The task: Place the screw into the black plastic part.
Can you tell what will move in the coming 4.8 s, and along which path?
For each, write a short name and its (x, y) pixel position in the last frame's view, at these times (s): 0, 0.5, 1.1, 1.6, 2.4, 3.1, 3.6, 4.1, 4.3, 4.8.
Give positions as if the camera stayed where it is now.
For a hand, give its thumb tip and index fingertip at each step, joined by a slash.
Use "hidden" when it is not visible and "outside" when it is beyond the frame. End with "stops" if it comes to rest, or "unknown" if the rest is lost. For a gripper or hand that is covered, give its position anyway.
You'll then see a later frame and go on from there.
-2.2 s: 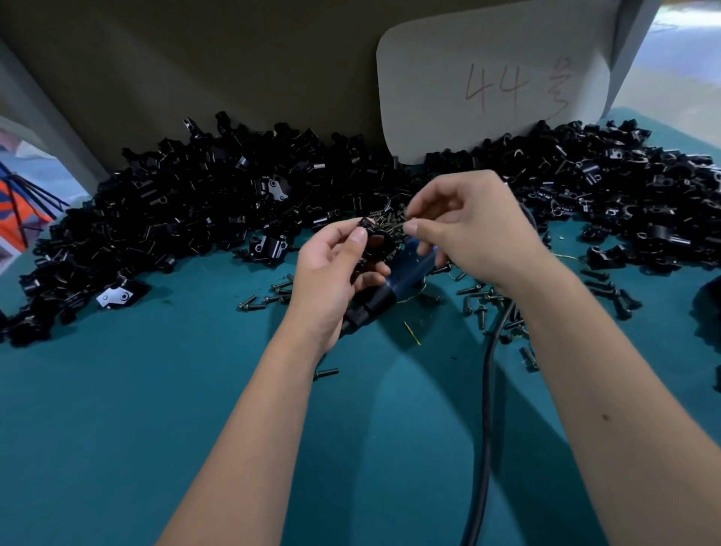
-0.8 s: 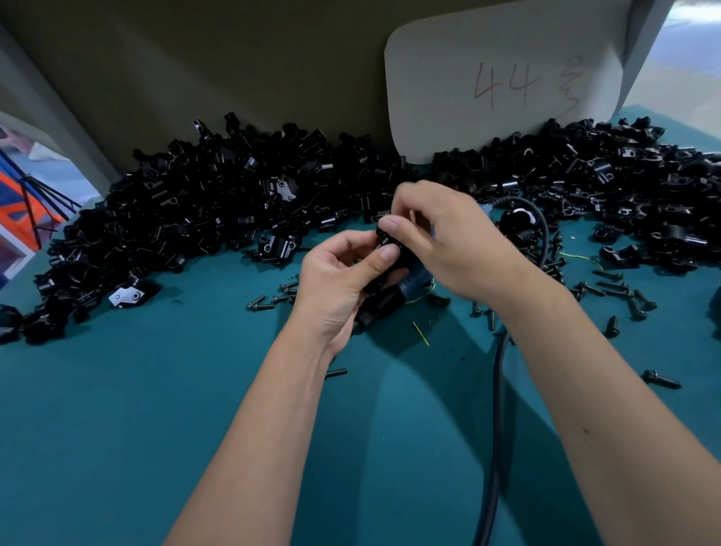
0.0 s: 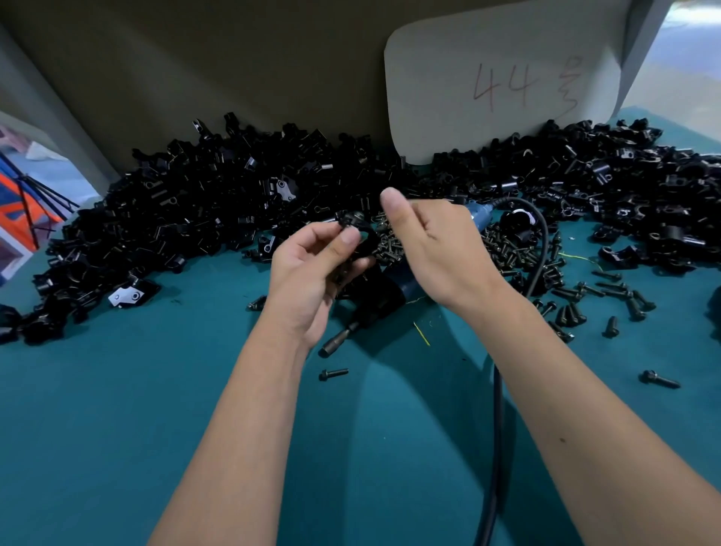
black plastic clamp assembly: (354, 239) (364, 253) (357, 247) (360, 228) (368, 239) (376, 243) (375, 245) (374, 236) (370, 235) (358, 256)
small dark screw: (353, 218) (373, 228) (361, 220) (360, 208) hidden hidden hidden hidden hidden hidden
left hand: (357, 238)/(352, 233) (364, 239)/(368, 241) (357, 233)/(363, 236) (351, 231)/(363, 222) (386, 252)/(368, 223) (379, 257)/(373, 236) (383, 268)/(362, 221) (375, 252)/(369, 222) (366, 239)/(379, 229) (350, 212)/(395, 245)
right hand: (384, 192)/(416, 246) (383, 223)/(420, 254) (367, 236)/(394, 256) (370, 229)/(393, 248) (394, 233)/(384, 222) (388, 238)/(384, 228) (396, 260)/(384, 227) (386, 250)/(385, 217) (365, 246)/(376, 221) (393, 219)/(370, 221)

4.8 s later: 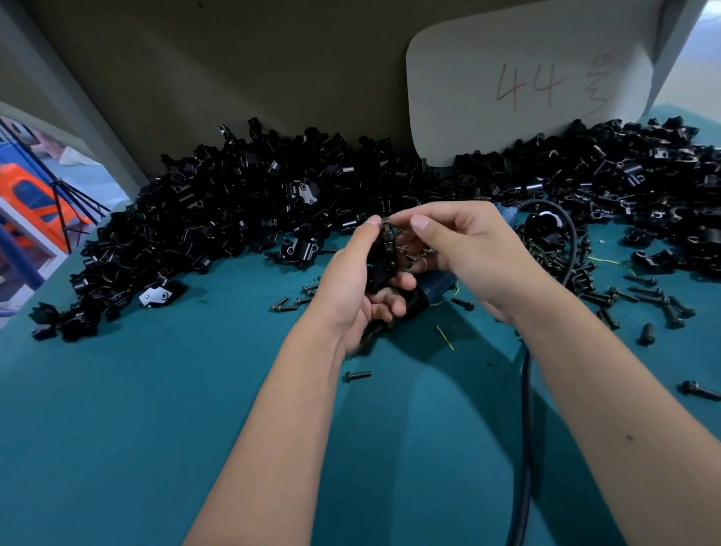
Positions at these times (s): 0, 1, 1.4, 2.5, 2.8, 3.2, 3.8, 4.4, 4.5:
black plastic clamp assembly: (382, 259) (387, 256) (392, 251) (379, 263) (374, 269) (384, 266) (383, 271) stops
small dark screw: (389, 233) hidden hidden hidden hidden hidden (395, 246) stops
left hand: (375, 215)/(420, 249) (380, 217)/(411, 234) (384, 214)/(413, 227) (378, 239)/(388, 249) (374, 243)/(381, 256) (383, 235)/(399, 259) (392, 240)/(403, 264) stops
right hand: (418, 222)/(394, 224) (396, 227)/(397, 240) (407, 224)/(440, 259) (400, 232)/(424, 265) (406, 249)/(409, 264) (395, 233)/(413, 273) (399, 237)/(404, 251) (390, 237)/(412, 256) (401, 218)/(407, 254)

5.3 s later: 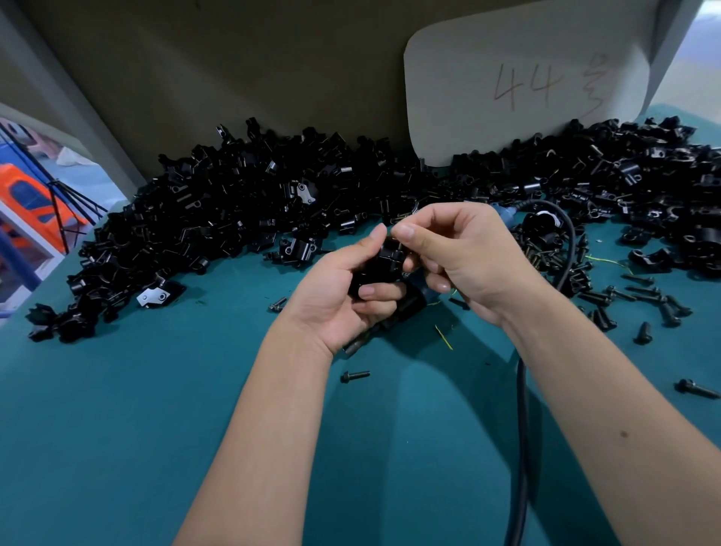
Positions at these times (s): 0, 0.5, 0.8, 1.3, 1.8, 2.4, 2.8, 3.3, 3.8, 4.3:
black plastic clamp assembly: (380, 268) (382, 246) (381, 246) (379, 243) (389, 256) (392, 258) (397, 261) (399, 263) (362, 258) (356, 268)
blue electric screwdriver: (425, 286) (425, 286) (425, 286) (425, 286) (425, 286) (425, 286) (425, 286) (425, 286) (435, 273) (471, 196)
left hand: (388, 232)/(405, 251) (411, 251)/(394, 239) (410, 250)/(393, 245) (399, 252)/(393, 253) (384, 225)/(392, 250) (381, 244)/(394, 239) (394, 250)/(397, 244) (397, 253)/(400, 251) (354, 244)/(371, 247) (354, 248)/(353, 257)
right hand: (394, 232)/(400, 241) (401, 227)/(397, 241) (397, 229)/(399, 248) (395, 230)/(403, 249) (399, 230)/(409, 243) (405, 220)/(425, 252) (405, 209)/(432, 251) (402, 225)/(434, 262) (442, 222)/(492, 218) (440, 220)/(479, 176)

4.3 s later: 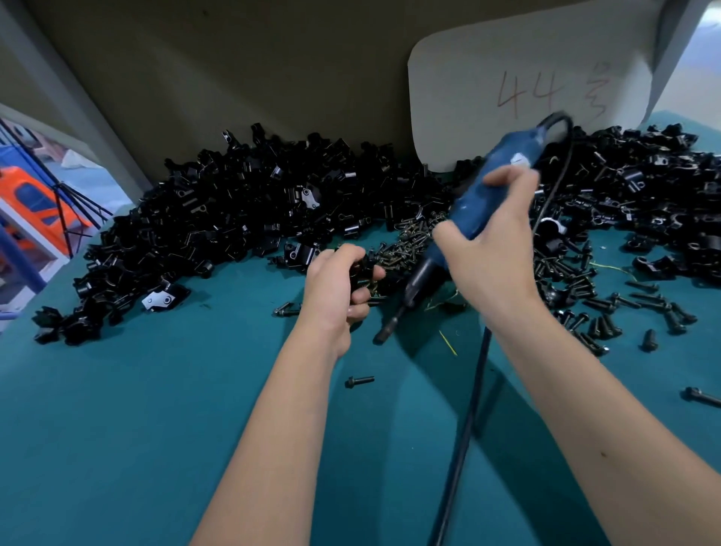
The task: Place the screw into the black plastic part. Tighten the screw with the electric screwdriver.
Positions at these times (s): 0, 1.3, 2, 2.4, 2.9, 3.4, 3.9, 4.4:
black plastic clamp assembly: (360, 274) (363, 318) (369, 320) (368, 317) (377, 313) (378, 315) (379, 319) (390, 318)
blue electric screwdriver: (479, 205) (524, 244) (529, 240) (524, 234) (533, 209) (537, 206) (536, 230) (555, 214)
left hand: (359, 254)/(358, 262) (369, 303)/(359, 313) (378, 303)/(367, 311) (376, 300)/(367, 312) (386, 297)/(375, 308) (387, 299)/(376, 309) (389, 304)/(378, 319) (396, 302)/(387, 311)
right hand: (445, 226)/(484, 184) (535, 190)/(523, 216) (536, 191)/(526, 210) (556, 167)/(524, 192) (510, 188)/(564, 185) (509, 188)/(548, 193) (535, 189)/(536, 199) (559, 175)/(554, 183)

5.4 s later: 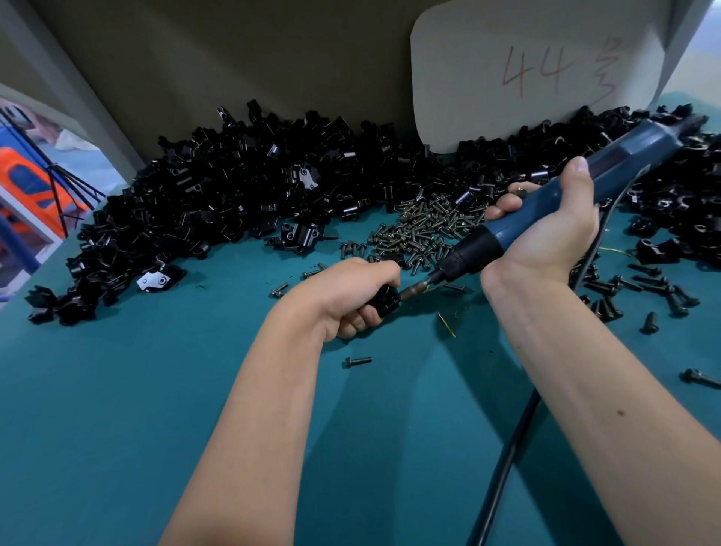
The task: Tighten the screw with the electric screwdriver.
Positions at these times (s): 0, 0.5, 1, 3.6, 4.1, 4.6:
black plastic clamp assembly: (384, 299) (382, 300) (382, 299) (398, 274) (400, 274) (397, 280)
blue electric screwdriver: (549, 203) (548, 202) (548, 205) (571, 208) (560, 218) (550, 228)
left hand: (395, 284)/(384, 292) (393, 285)/(382, 293) (392, 285)/(382, 295) (423, 281)/(392, 288) (410, 284)/(387, 289) (410, 286)/(387, 290)
right hand: (556, 164)/(547, 173) (555, 168)/(544, 176) (556, 170)/(543, 180) (604, 163)/(573, 180) unknown

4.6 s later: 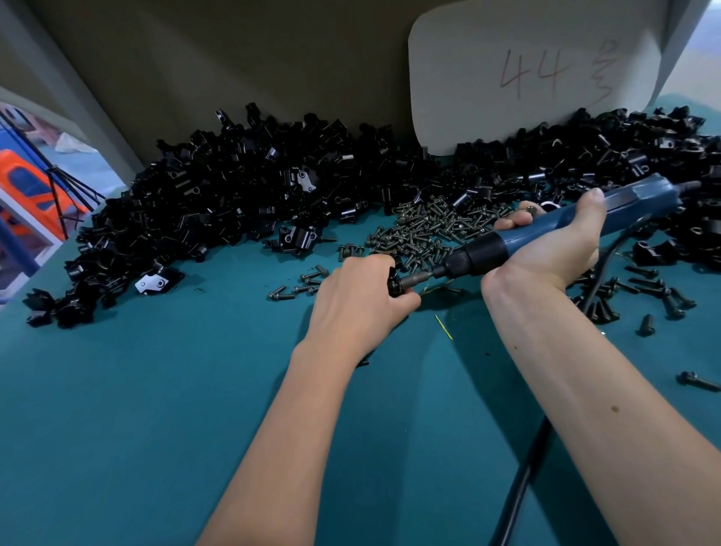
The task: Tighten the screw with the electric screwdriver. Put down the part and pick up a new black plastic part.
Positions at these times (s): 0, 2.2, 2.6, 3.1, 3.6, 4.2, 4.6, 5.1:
black plastic clamp assembly: (394, 283) (345, 267) (352, 265) (363, 266) (433, 234) hidden hidden hidden
blue electric screwdriver: (546, 231) (569, 203) (477, 204) (434, 248) (429, 259) stops
curved black plastic part: (653, 253) (653, 253) (653, 253) (653, 253) (653, 253) (645, 254) (639, 254) (442, 226)
left hand: (407, 289)/(384, 293) (361, 243)/(342, 266) (349, 236)/(352, 265) (355, 223)/(362, 260) (430, 174)/(421, 227) outside (597, 240)/(607, 259) (322, 217)/(312, 209)
right hand: (579, 192)/(544, 206) (603, 141)/(571, 167) (444, 214)/(471, 212) (465, 224)/(470, 228) (442, 222)/(442, 218) outside (651, 249)/(626, 235) (443, 204)/(416, 219)

